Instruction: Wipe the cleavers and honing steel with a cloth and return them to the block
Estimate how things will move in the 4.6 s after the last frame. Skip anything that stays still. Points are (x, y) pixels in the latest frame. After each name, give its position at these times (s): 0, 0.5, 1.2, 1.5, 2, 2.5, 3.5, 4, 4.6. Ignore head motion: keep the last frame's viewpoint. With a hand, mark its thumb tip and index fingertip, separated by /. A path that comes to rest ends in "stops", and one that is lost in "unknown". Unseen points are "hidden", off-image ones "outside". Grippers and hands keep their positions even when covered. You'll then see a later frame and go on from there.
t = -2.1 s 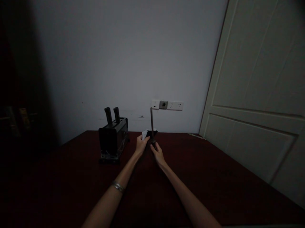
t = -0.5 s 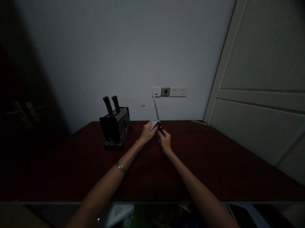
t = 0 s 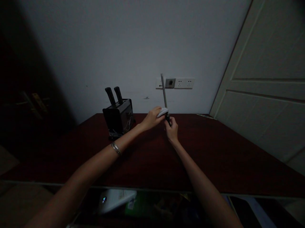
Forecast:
black-handled honing steel: (166, 104) (164, 108) (165, 107) (164, 106) (160, 109) (161, 110) (160, 109) stops
black and white cloth: (163, 113) (165, 114) (161, 112) (164, 113) (159, 114) (157, 114) (161, 115) (157, 114) (155, 115)
left hand: (163, 116)/(164, 118) (165, 117)/(166, 117) (164, 112)/(164, 114) (164, 114)/(165, 115) (162, 113)/(162, 116) (159, 112)/(158, 117) (163, 117)/(163, 117) (160, 114)/(159, 117) (156, 113)/(154, 118)

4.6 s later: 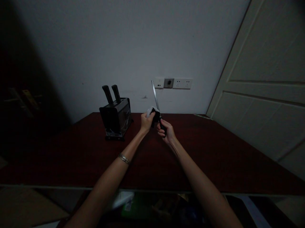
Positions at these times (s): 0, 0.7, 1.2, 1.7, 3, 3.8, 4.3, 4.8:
black and white cloth: (154, 114) (145, 113) (154, 116) (151, 116) (159, 116) (157, 115) (161, 117) (159, 116)
left hand: (155, 112)/(152, 117) (143, 110)/(143, 112) (157, 118)/(158, 116) (156, 115)/(156, 117) (159, 118)/(163, 115) (159, 117)/(160, 115) (159, 121)/(163, 117) (158, 119)/(160, 117)

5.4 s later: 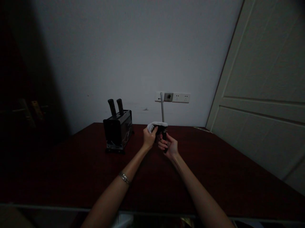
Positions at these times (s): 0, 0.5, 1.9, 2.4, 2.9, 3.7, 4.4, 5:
black and white cloth: (157, 127) (149, 123) (155, 126) (157, 126) (159, 127) (164, 131) (157, 125) (163, 130)
left hand: (158, 127)/(158, 127) (150, 123)/(148, 124) (154, 126)/(154, 125) (157, 128)/(157, 127) (160, 129)/(160, 128) (159, 135)/(164, 130) (153, 128)/(155, 126) (158, 134)/(162, 129)

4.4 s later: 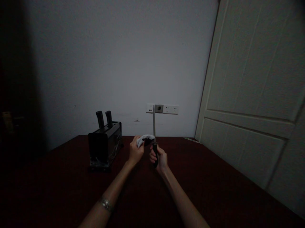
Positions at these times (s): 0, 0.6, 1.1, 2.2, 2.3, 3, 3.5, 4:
black and white cloth: (146, 139) (150, 145) (145, 139) (144, 142) (144, 141) (145, 160) (145, 174) (145, 174)
left hand: (143, 141)/(145, 140) (147, 148)/(151, 142) (140, 144)/(145, 139) (147, 140)/(147, 144) (144, 138)/(144, 142) unknown
right hand: (156, 145)/(152, 148) (155, 146)/(153, 151) (155, 146)/(152, 150) (154, 146)/(151, 151) (156, 145)/(152, 151) (160, 142)/(155, 146) (160, 141)/(156, 143) (152, 145)/(148, 146)

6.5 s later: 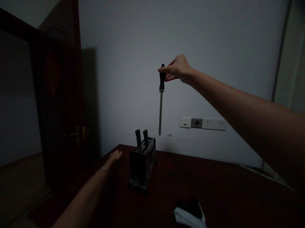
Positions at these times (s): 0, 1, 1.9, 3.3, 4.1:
black-handled honing steel: (161, 99) (144, 98) (143, 114) (143, 119) (143, 121)
left hand: (125, 149)/(124, 147) (123, 165)/(119, 161) unknown
right hand: (158, 71)/(162, 71) (140, 79)/(144, 78) (138, 95)/(141, 95) (137, 101)/(141, 100) (137, 103)/(141, 103)

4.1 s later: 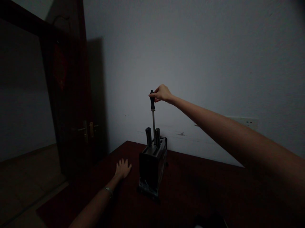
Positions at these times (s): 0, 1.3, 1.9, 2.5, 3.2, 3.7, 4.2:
black-handled honing steel: (153, 118) (154, 132) stops
left hand: (131, 164)/(127, 160) (131, 164)/(127, 160) (131, 164)/(127, 160) (131, 164)/(127, 160) (131, 164)/(127, 160) (130, 164)/(128, 161) (113, 151)/(113, 143)
right hand: (149, 97)/(152, 97) (148, 119)/(153, 117) (150, 132)/(156, 127) (150, 137)/(157, 132) (171, 133)/(177, 131) (204, 195)/(203, 197) (220, 206)/(211, 203)

